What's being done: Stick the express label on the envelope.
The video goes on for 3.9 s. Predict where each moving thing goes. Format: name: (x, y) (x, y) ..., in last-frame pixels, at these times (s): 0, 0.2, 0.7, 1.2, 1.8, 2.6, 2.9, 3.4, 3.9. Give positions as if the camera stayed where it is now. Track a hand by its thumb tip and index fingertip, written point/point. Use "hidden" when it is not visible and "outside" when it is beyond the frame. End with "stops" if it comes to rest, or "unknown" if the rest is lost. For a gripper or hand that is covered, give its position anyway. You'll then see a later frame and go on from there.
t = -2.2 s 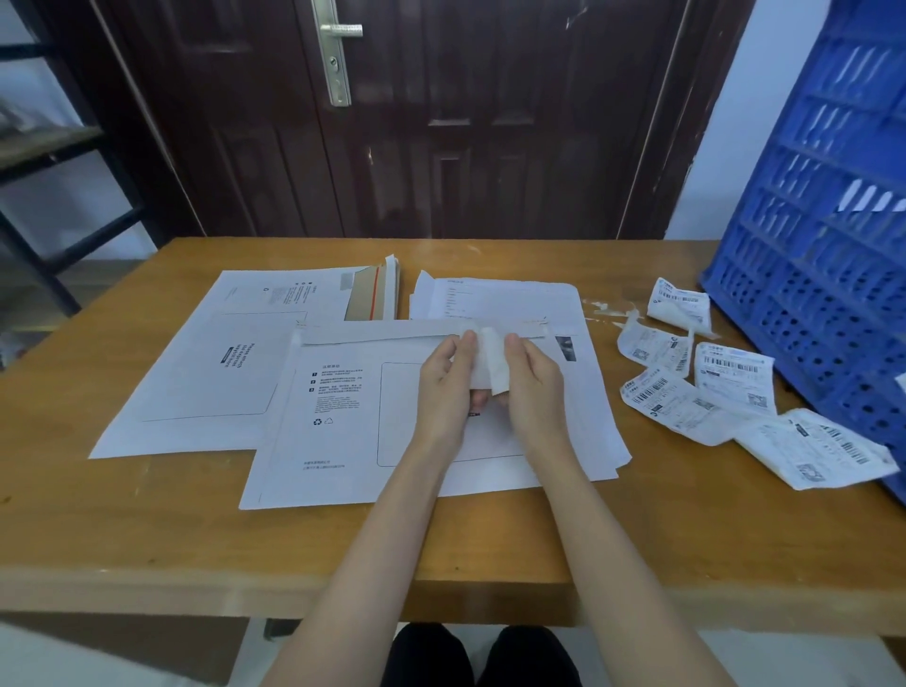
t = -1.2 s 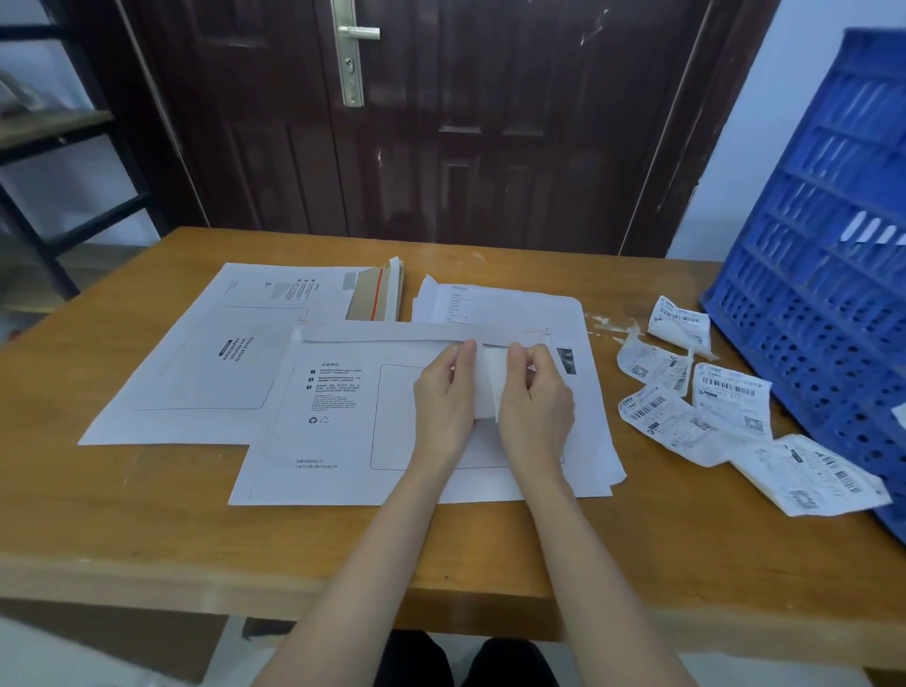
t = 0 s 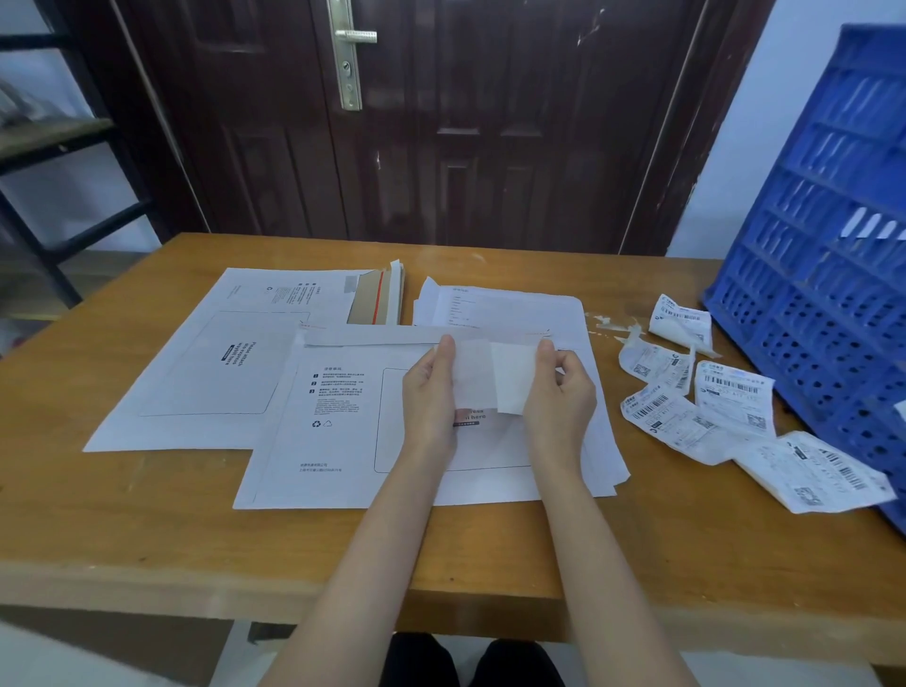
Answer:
translucent label backing paper: (471, 374) (471, 374) (464, 371) (459, 370) (456, 369) (444, 366) (436, 365) stops
left hand: (450, 336)/(478, 347) (447, 336)/(474, 342) (439, 338)/(465, 346) (429, 341)/(451, 353) (423, 342)/(442, 358) (410, 340)/(417, 354) (402, 341)/(403, 356) (393, 338)/(392, 361) (386, 340)/(382, 365)
right hand: (548, 338)/(534, 373) (553, 339)/(536, 369) (559, 340)/(542, 373) (564, 342)/(550, 376) (570, 344)/(552, 376) (571, 346)/(556, 377) (571, 345)/(555, 377) (578, 348)/(561, 381) (587, 350)/(573, 384)

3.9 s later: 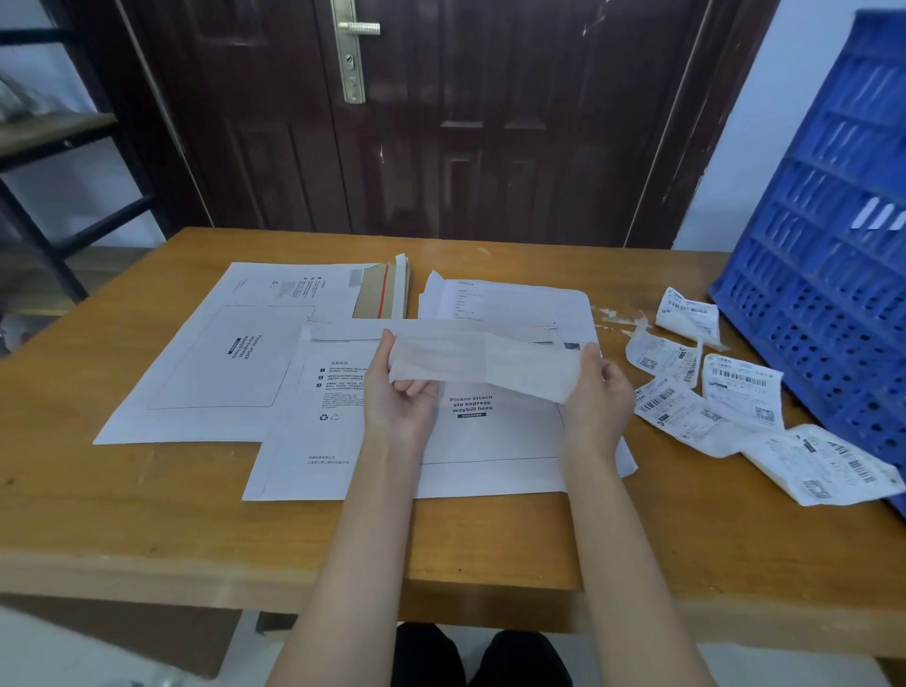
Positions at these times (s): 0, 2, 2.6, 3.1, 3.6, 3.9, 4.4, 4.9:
white express label: (534, 368) (710, 339) (533, 338) (464, 370) (470, 371) (466, 386) (469, 390) (461, 395)
translucent label backing paper: (437, 357) (649, 342) (665, 389) stops
left hand: (393, 333)/(389, 358) (646, 383)/(635, 391) (519, 315)/(524, 325) (439, 375)/(460, 359) (463, 367)/(475, 360) (460, 382)/(468, 369) (465, 350)/(471, 368) (446, 350)/(454, 370)
right hand: (594, 343)/(580, 377) (783, 310)/(718, 337) (516, 341)/(530, 315) (482, 370)/(508, 356) (484, 351)/(496, 342) (489, 349)/(495, 362) (505, 342)/(500, 337) (497, 339)/(481, 365)

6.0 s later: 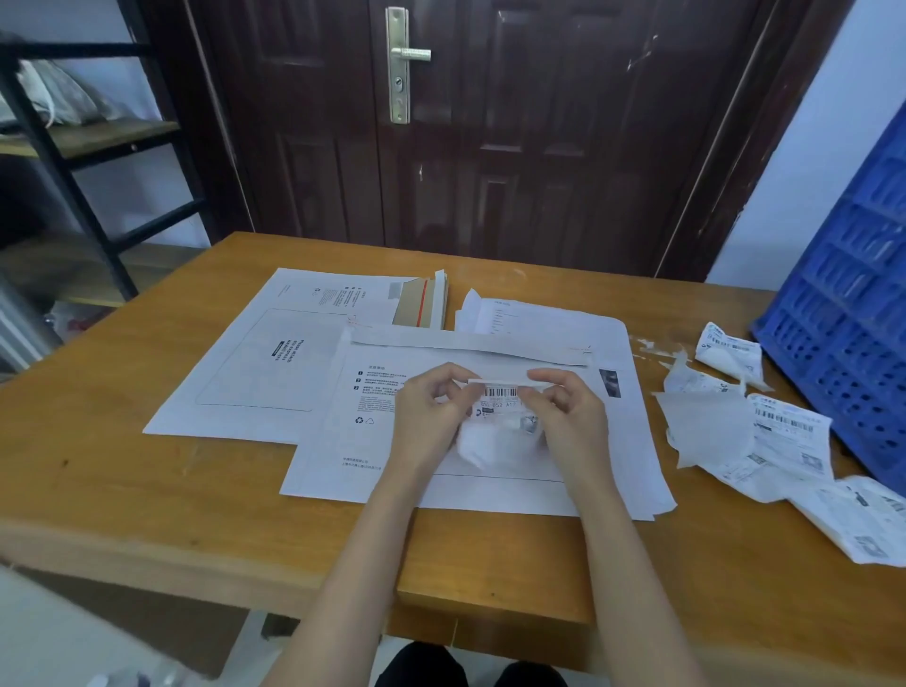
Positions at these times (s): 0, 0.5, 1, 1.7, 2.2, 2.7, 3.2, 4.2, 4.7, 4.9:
white express label: (500, 422) (506, 425) (506, 410) (502, 404) (502, 400) (505, 400) (500, 404) (506, 431) (514, 445) (513, 447)
left hand: (480, 385)/(482, 389) (483, 379)/(477, 398) (484, 372)/(471, 383) (478, 368)/(464, 381) (479, 375)/(453, 375) (470, 379)/(451, 380) (452, 409)/(462, 388) (503, 450)/(480, 393) (499, 477)/(481, 392) (490, 480)/(464, 367)
right hand: (519, 387)/(524, 376) (525, 384)/(533, 395) (525, 374)/(533, 393) (523, 377)/(536, 399) (520, 385)/(535, 393) (522, 389)/(539, 393) (541, 400)/(547, 403) (510, 428)/(539, 415) (511, 472)/(530, 421) (516, 477)/(525, 422)

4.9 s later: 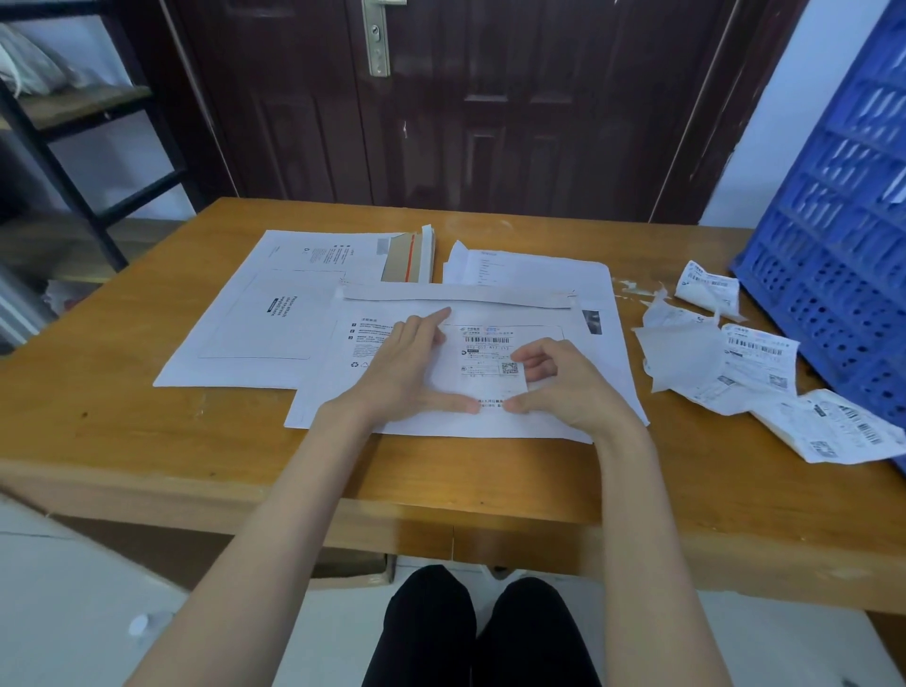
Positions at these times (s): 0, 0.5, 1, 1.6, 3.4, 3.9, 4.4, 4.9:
white express label: (490, 364) (484, 356) (484, 356) (490, 341) hidden hidden hidden hidden
white and orange express envelope: (449, 364) (449, 364) (443, 362) (450, 360) hidden hidden (449, 305) (474, 341)
left hand: (478, 411)/(451, 311) (469, 404)/(449, 309) (572, 346)/(545, 307) (607, 317)/(543, 343) unknown
right hand: (502, 407)/(510, 359) (532, 396)/(523, 355) (563, 367)/(612, 335) (612, 330)/(606, 311) (532, 281)/(484, 326) (504, 284)/(477, 321) (567, 308)/(613, 290) (588, 310)/(627, 306)

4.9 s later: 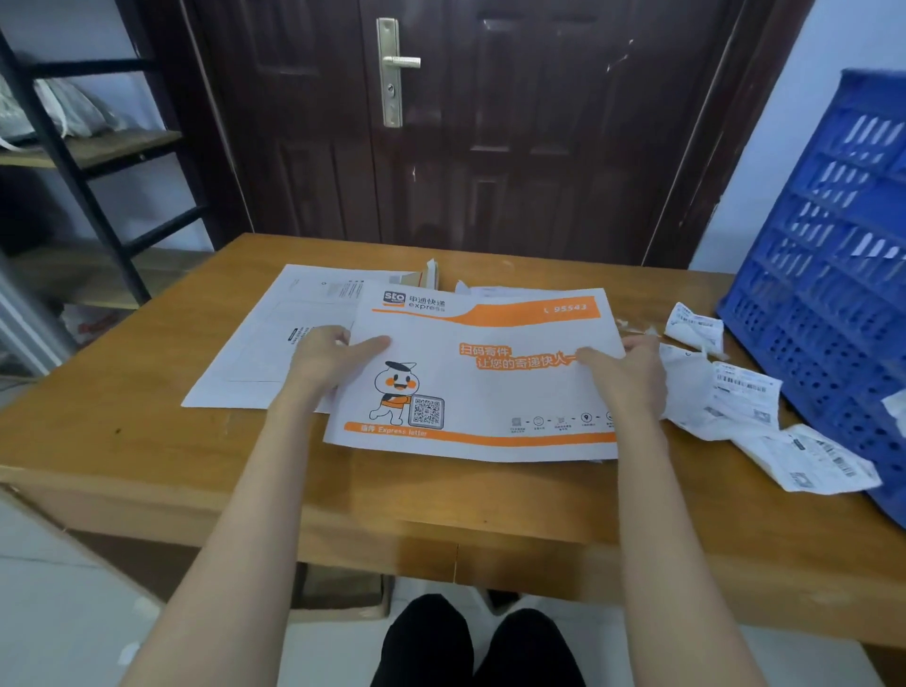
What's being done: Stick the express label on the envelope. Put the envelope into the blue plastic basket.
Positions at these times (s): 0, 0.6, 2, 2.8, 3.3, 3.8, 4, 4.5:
white and orange express envelope: (481, 371) (506, 323) outside outside outside outside outside outside
left hand: (385, 335)/(358, 354) (420, 287)/(392, 308) outside outside outside/(886, 313) (904, 356)/(865, 363) (896, 359)/(855, 369) (890, 349)/(841, 366)
right hand: (583, 346)/(619, 343) (589, 310)/(621, 309) outside outside outside outside outside outside

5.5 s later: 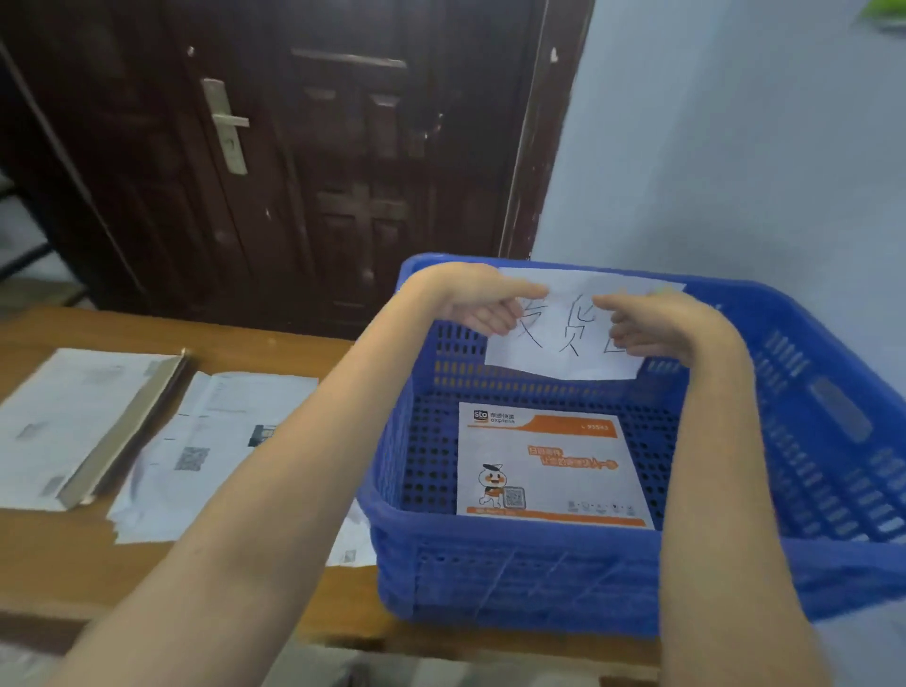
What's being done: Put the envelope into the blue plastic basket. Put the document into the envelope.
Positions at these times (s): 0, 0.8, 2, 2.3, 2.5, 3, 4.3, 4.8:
white express envelope with open brown flap: (78, 425) (78, 425) (78, 425) (78, 425) (78, 425) (58, 429) (126, 417) (132, 445)
left hand: (548, 288)/(519, 319) (66, 141)/(118, 163) outside outside outside outside (52, 397)/(26, 411) (70, 417)/(28, 426)
right hand: (588, 296)/(605, 317) (130, 144)/(182, 154) (119, 376)/(114, 383) (117, 401)/(104, 403) (112, 403)/(100, 403) (116, 424)/(136, 412) (169, 398)/(180, 397) (182, 435)/(195, 421)

